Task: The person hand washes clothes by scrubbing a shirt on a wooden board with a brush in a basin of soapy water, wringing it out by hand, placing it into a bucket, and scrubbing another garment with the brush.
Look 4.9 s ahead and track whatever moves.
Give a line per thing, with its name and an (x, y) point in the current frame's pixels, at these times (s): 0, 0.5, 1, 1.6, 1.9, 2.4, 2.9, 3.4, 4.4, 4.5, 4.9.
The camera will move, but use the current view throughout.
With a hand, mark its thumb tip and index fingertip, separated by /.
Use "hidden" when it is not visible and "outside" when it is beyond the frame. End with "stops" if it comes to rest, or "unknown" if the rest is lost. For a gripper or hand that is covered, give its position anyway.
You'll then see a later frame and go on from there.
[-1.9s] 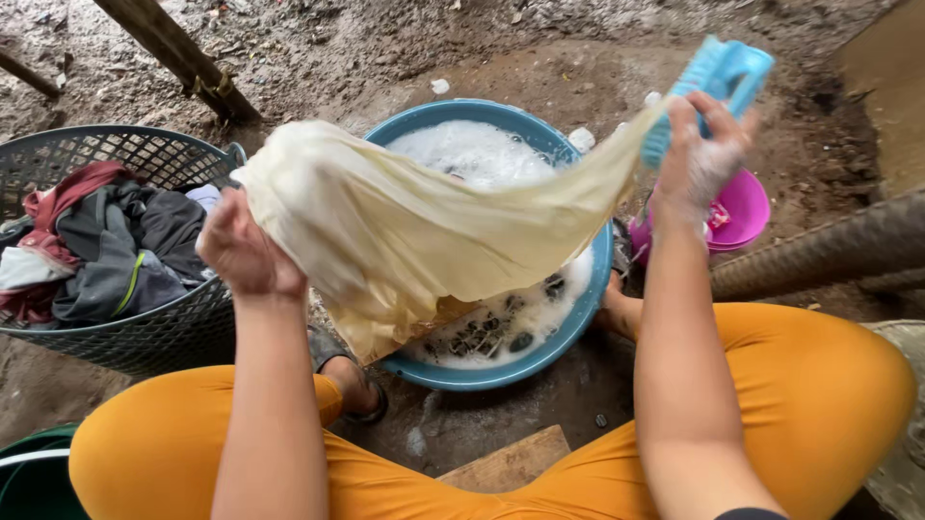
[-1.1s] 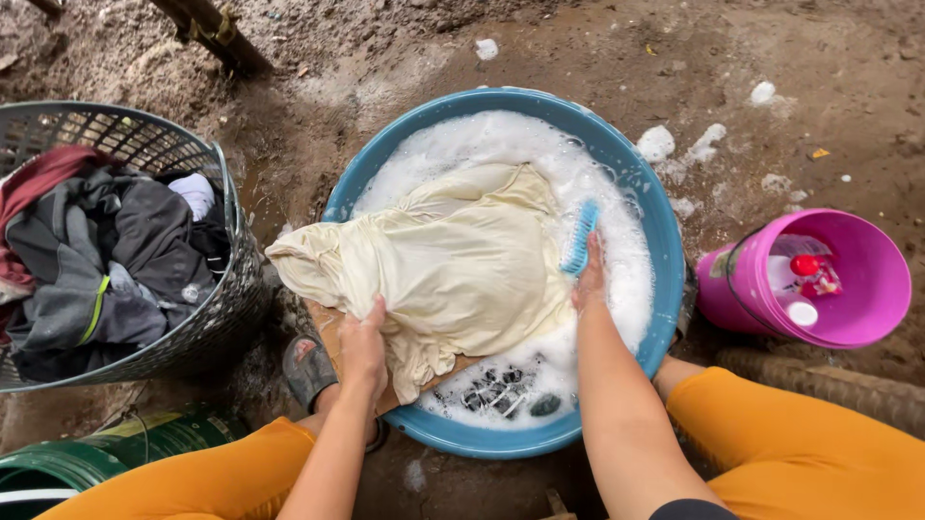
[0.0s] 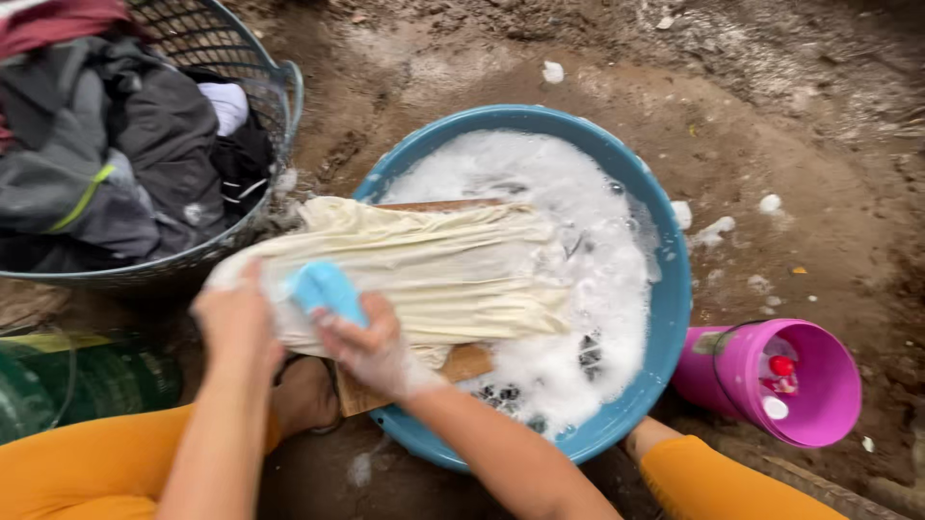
cream shirt: (419, 274) (402, 278) (492, 321) (493, 314) (500, 315) (487, 322) (499, 326) (506, 310) (857, 472) (773, 459) (688, 461)
blue scrub brush: (327, 295) (331, 294) (608, 258) (601, 276) (603, 277) (597, 286) (597, 298) (616, 296) outside outside outside
left hand: (262, 258)/(268, 258) (227, 258)/(230, 262) (478, 351)/(479, 343) (525, 238)/(496, 213) (510, 238)/(494, 221) (496, 217)/(477, 221) (522, 261)/(504, 257) (495, 170)/(485, 191) (616, 491)/(597, 487) (520, 436)/(526, 445) (432, 452)/(398, 384)
right hand: (398, 293)/(405, 277) (385, 291)/(388, 291) (593, 262)/(599, 251) (560, 305)/(576, 289) (569, 312)/(575, 292) (578, 321)/(576, 303) (575, 331)/(564, 316) (608, 325)/(598, 313) outside outside outside

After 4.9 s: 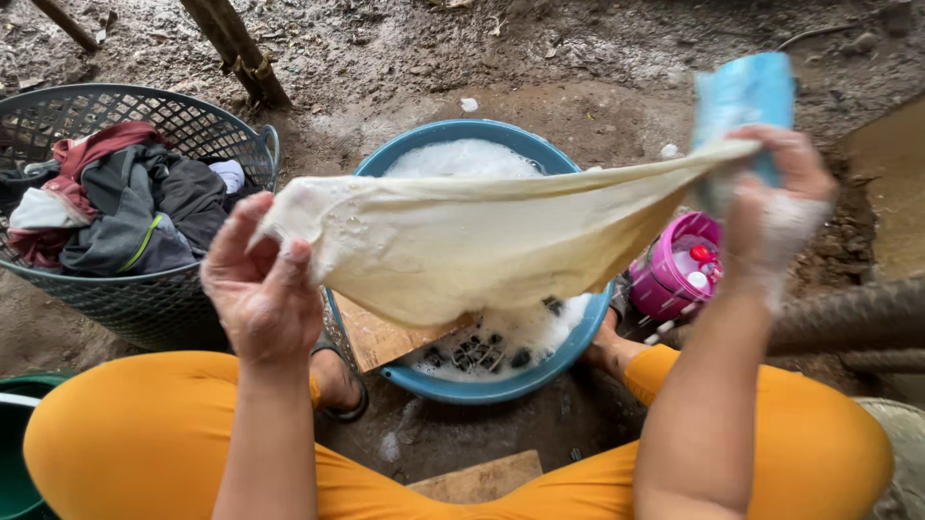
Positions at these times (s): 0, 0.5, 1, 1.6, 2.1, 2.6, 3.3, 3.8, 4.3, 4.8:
cream shirt: (477, 238) (471, 300) (432, 284) (427, 279) (427, 286) (415, 277) (387, 284) (389, 275) (432, 249) (415, 259)
blue scrub brush: (744, 116) (534, 221) (447, 200) (328, 213) (315, 241) (275, 224) (367, 220) (439, 191) (500, 175) (508, 206)
left hand: (303, 246)/(271, 205) (373, 292)/(349, 273) (332, 268)/(341, 272) (267, 288)/(276, 295) (256, 289)/(265, 299) (233, 291)/(237, 291) (222, 300)/(204, 291) (258, 261)/(266, 249) (320, 256)/(312, 269) (313, 266)/(319, 274)
right hand: (737, 178)/(728, 148) (545, 234)/(541, 230) (483, 216)/(470, 218) (392, 258)/(395, 251) (406, 267)/(409, 259) (364, 257)/(366, 254) (406, 266)/(408, 259) (465, 229)/(464, 223) (514, 200)/(521, 187) (548, 212)/(529, 209)

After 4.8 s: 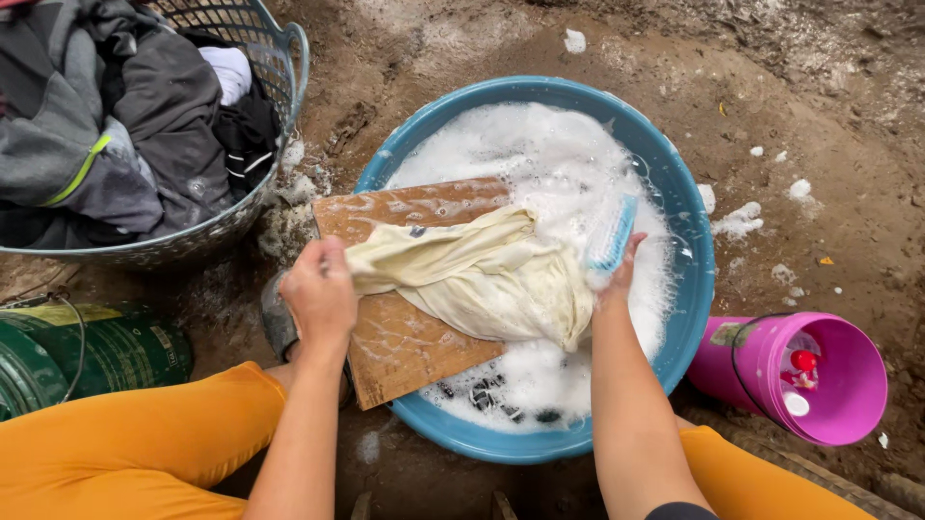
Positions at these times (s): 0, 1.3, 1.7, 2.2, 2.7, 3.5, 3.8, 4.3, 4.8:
cream shirt: (477, 274) (480, 267) (455, 264) (451, 262) (480, 282) (506, 313) (477, 308) (490, 318) (490, 326)
blue scrub brush: (611, 235) (386, 241) (526, 210) (496, 213) (582, 228) (630, 262) stops
left hand: (345, 249)/(349, 257) (242, 247)/(265, 268) (220, 247)/(251, 259) (204, 244)/(234, 257) (210, 239)/(242, 257) (490, 387)/(458, 381) (434, 322)/(414, 321) (478, 360)/(468, 335) (455, 392)/(451, 389)
right hand: (641, 238)/(613, 219) (398, 267)/(395, 253) (496, 226)/(498, 213) (475, 231)/(481, 219) (574, 228)/(579, 212) (535, 294)/(546, 280) (508, 315)/(521, 300) (526, 318)/(539, 304) (509, 327)/(519, 316)

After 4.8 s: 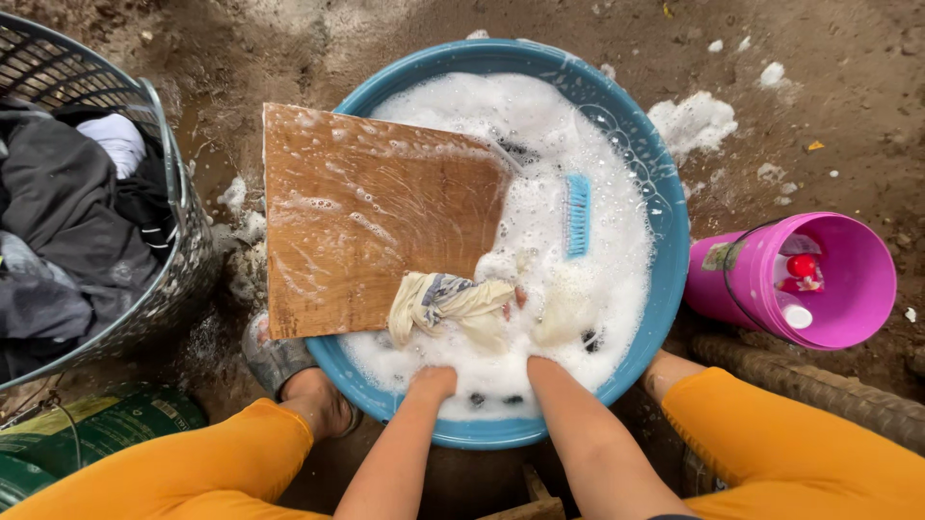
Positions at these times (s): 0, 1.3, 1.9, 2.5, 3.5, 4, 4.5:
cream shirt: (470, 303) (527, 345) (536, 337) (559, 439) (418, 300) (441, 336) (466, 323)
left hand: (451, 376)/(448, 374) (460, 273)/(494, 307) (466, 317)/(440, 317) (498, 422)/(547, 407) (222, 379)/(250, 299) (471, 300)/(484, 300) (380, 297)/(427, 271)
right hand: (490, 298)/(498, 285) (446, 373)/(455, 357) (678, 243)/(673, 249) (539, 384)/(581, 351) (630, 255)/(610, 269) (472, 312)/(460, 297) (599, 231)/(595, 270)

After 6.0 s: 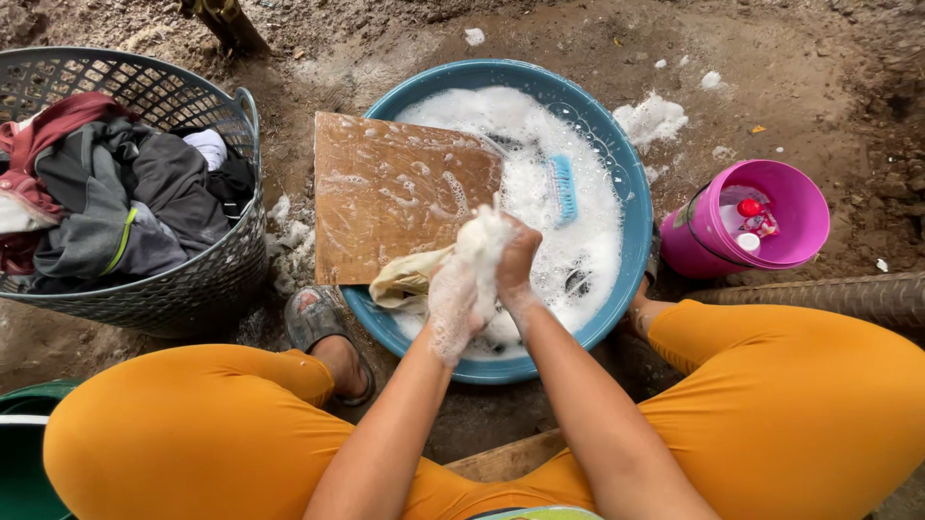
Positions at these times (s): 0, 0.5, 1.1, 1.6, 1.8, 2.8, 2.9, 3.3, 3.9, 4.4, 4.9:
cream shirt: (448, 267) (441, 227) (415, 205) (435, 259) (430, 252) (444, 215) (432, 215) (449, 248) (442, 250) (444, 220) (419, 214)
left hand: (459, 250)/(471, 257) (339, 203)/(374, 202) (257, 244)/(358, 147) (397, 219)/(428, 220) (441, 233)/(466, 236) (349, 225)/(428, 168) (293, 225)/(390, 157) (384, 214)/(425, 217) (466, 229)/(473, 232) (428, 220)/(435, 205) (228, 216)/(288, 140)
right hand: (455, 223)/(460, 225) (585, 170)/(593, 177) (546, 237)/(531, 239) (409, 259)/(425, 238) (462, 214)/(471, 229) (507, 254)/(497, 237) (534, 239)/(521, 235) (399, 296)/(407, 248) (486, 210)/(493, 232) (480, 255)/(479, 211) (621, 182)/(593, 177)

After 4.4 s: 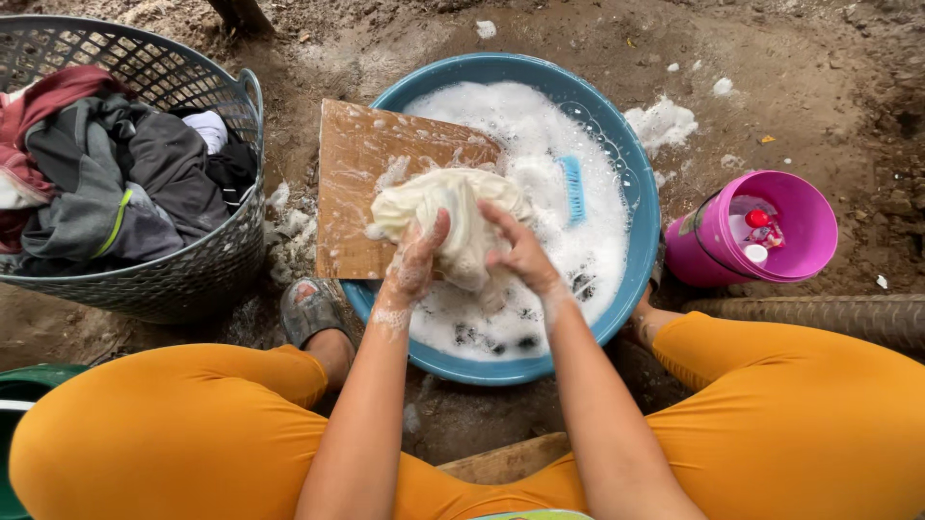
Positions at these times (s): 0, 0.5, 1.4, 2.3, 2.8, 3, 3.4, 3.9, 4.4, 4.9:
cream shirt: (451, 217) (429, 211) (484, 245) (480, 210) (455, 225) (448, 247) (470, 244) (472, 231) (450, 201) (461, 260)
left hand: (436, 217)/(442, 202) (238, 205)/(300, 130) (471, 238)/(472, 251) (430, 225)/(504, 187) (388, 198)/(428, 197) (448, 235)/(474, 238) (490, 218)/(505, 224) (434, 214)/(454, 217) (285, 207)/(388, 149) (448, 230)/(465, 230)
right hand: (486, 254)/(486, 210) (632, 186)/(604, 180) (581, 171)/(569, 196) (505, 239)/(493, 246) (481, 233)/(483, 220) (460, 230)/(464, 219) (494, 223)/(489, 235) (523, 220)/(527, 193) (587, 191)/(570, 176) (475, 211)/(479, 239)

